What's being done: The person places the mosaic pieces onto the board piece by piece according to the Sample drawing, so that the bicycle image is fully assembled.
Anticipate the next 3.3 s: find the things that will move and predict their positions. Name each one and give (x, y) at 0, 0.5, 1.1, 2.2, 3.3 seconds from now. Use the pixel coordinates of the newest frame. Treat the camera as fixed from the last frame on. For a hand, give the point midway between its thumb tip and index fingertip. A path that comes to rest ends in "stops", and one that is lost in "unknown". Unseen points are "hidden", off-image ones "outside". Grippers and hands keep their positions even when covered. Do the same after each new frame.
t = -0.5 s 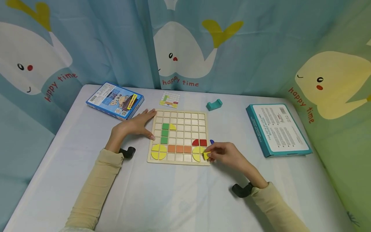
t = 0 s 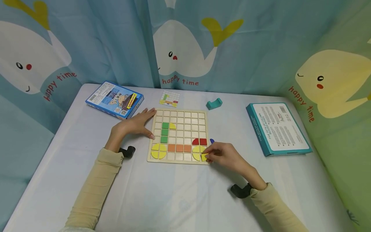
small blue mosaic piece: (212, 141) (212, 141) (212, 141) (210, 141) (183, 153)
right hand: (213, 157) (215, 154) (221, 140) (216, 142) (193, 153)

